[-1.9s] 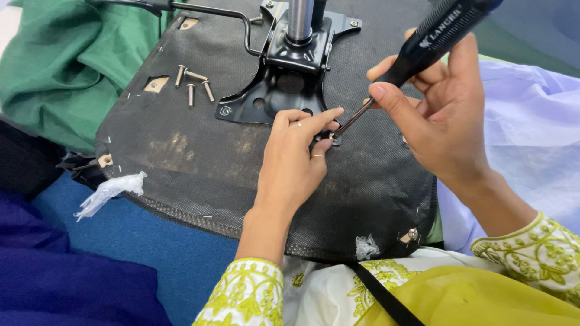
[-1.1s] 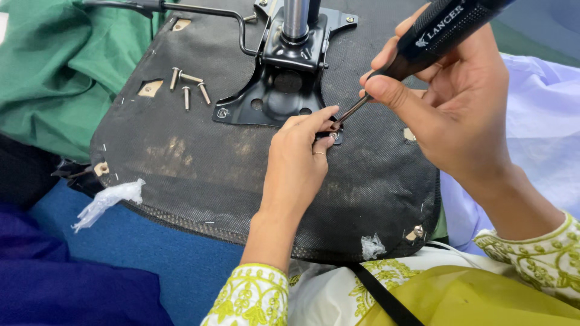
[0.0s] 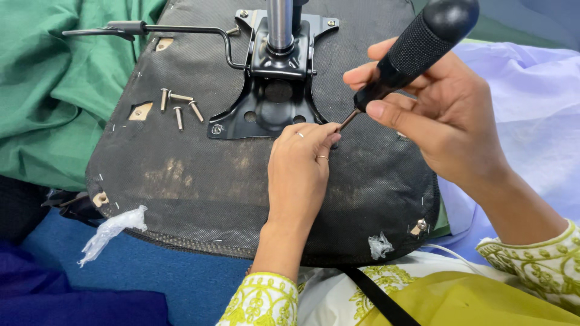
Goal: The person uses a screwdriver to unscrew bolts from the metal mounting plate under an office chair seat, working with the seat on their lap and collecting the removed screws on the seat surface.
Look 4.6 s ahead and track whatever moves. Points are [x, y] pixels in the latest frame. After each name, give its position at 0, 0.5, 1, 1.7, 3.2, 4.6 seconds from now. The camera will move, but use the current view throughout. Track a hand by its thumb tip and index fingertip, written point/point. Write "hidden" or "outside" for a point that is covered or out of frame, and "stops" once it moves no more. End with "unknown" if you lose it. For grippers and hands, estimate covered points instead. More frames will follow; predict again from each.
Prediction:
black-handled screwdriver: [403, 63] [393, 45] [390, 61] [417, 73] [355, 73] [412, 50]
left hand: [335, 135]/[336, 127] [337, 131]/[341, 98] [338, 129]/[343, 112] [354, 130]/[355, 113] [332, 140]/[353, 109] [345, 134]/[352, 126]
right hand: [383, 112]/[385, 64] [380, 85]/[384, 27] [355, 111]/[369, 66] [365, 99]/[391, 58] [341, 110]/[343, 75] [359, 98]/[405, 27]

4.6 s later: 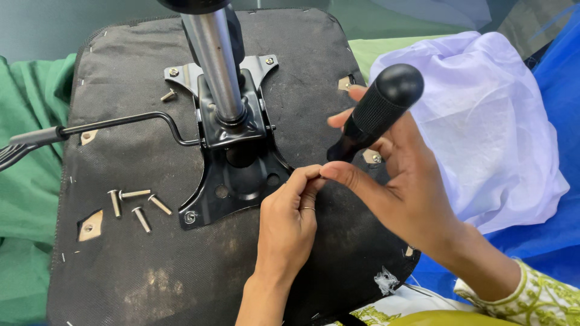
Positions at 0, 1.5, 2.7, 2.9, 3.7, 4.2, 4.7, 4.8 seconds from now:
black-handled screwdriver: [372, 118] [401, 137] [423, 117] [446, 96] [390, 47] [426, 70] [464, 159] [473, 169]
silver bolt: hidden [311, 190] [314, 189] [312, 190] [303, 194] [297, 196] stops
left hand: [319, 183]/[322, 172] [312, 192]/[303, 186] [318, 189]/[305, 185] [322, 194]/[311, 190] [305, 213]/[304, 198] [394, 227]/[392, 185] [383, 241]/[392, 210] [382, 240]/[388, 210]
right hand: [333, 170]/[359, 96] [362, 169]/[377, 123] [390, 141]/[415, 95] [417, 115]/[440, 69] [356, 66]/[379, 22] [418, 59]/[437, 46] [479, 135]/[500, 113] [497, 141]/[509, 125]

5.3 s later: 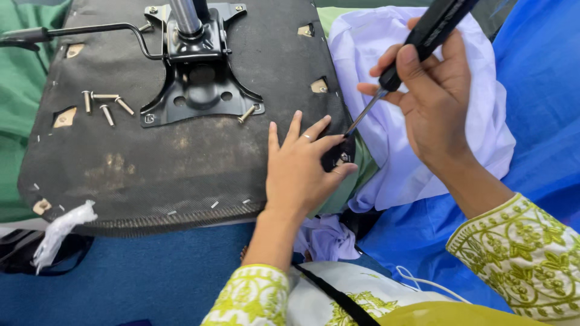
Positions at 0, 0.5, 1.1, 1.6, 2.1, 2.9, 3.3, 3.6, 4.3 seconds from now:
black-handled screwdriver: [408, 56] [407, 94] [422, 93] [424, 99] [385, 90] [376, 98] [394, 105] [406, 87] [423, 85]
left hand: [354, 170]/[342, 139] [333, 185]/[333, 172] [340, 192]/[340, 170] [355, 153]/[366, 144] [345, 154]/[353, 149] [342, 154]/[366, 131] [356, 150]/[368, 131] [360, 156]/[359, 129] [378, 157]/[384, 137]
right hand: [408, 48]/[414, 26] [406, 87]/[415, 64] [401, 94]/[410, 105] [399, 100]/[402, 125] [366, 120]/[380, 82] [378, 119]/[373, 83] [367, 127]/[368, 105] [394, 125]/[387, 96] [424, 131]/[407, 89]

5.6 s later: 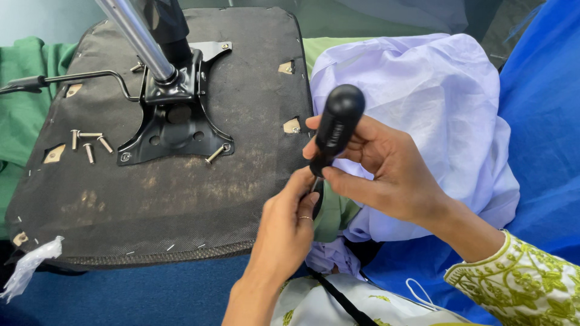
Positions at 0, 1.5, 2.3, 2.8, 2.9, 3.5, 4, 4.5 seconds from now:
black-handled screwdriver: [333, 134] [340, 159] [343, 154] [325, 138] [324, 133] [327, 130] [328, 162] [357, 153]
left hand: [313, 198]/[319, 170] [318, 199]/[319, 192] [319, 199]/[327, 187] [314, 198]/[318, 187] [313, 195]/[317, 181] [314, 191]/[310, 190] [316, 198]/[315, 191] [318, 203]/[320, 186]
right hand: [329, 179]/[316, 127] [310, 205]/[302, 143] [312, 186]/[302, 102] [312, 182]/[327, 102] [320, 178]/[326, 108] [324, 171]/[312, 118] [311, 202]/[302, 159] [311, 189]/[310, 147]

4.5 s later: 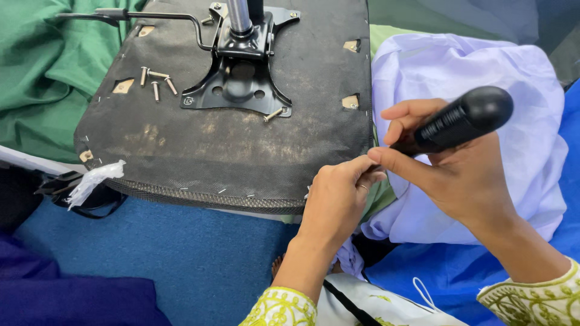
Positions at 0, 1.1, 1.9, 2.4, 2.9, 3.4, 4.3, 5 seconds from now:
black-handled screwdriver: [440, 129] [411, 103] [407, 100] [411, 96] [396, 92] [430, 93] [380, 107] [421, 91]
left hand: [376, 177]/[380, 162] [356, 173]/[371, 147] [359, 172]/[366, 150] [374, 179]/[367, 147] [364, 185]/[377, 167] [364, 177]/[369, 163] [364, 185]/[364, 166] [373, 182]/[361, 165]
right hand: [380, 159]/[389, 117] [387, 147]/[401, 99] [377, 140]/[393, 103] [376, 141]/[392, 86] [376, 138]/[377, 94] [402, 137]/[400, 97] [384, 152]/[370, 108] [402, 138]/[404, 84]

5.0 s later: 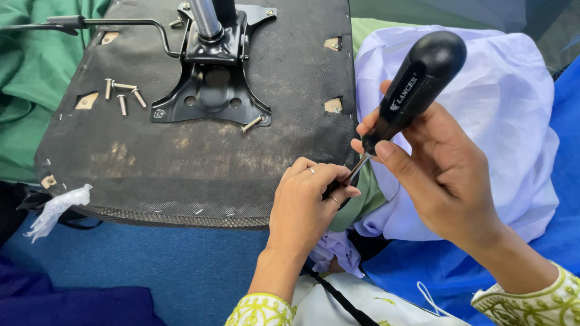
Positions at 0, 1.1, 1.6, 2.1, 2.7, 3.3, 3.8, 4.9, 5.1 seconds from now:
black-handled screwdriver: [403, 100] [385, 108] [366, 129] [419, 110] [396, 121] [418, 111] [424, 108] [399, 99] [415, 105]
left hand: [360, 191]/[347, 174] [347, 192]/[346, 173] [349, 188]/[346, 176] [358, 181]/[352, 169] [353, 185]/[352, 172] [359, 187]/[347, 173] [356, 188]/[351, 178] [357, 187]/[354, 167] [357, 183]/[348, 173]
right hand: [385, 150]/[385, 92] [377, 157]/[373, 110] [356, 173]/[353, 127] [370, 158]/[381, 102] [362, 167]/[365, 124] [375, 154]/[401, 86] [376, 146]/[397, 87] [379, 149]/[374, 101] [378, 160]/[380, 116]

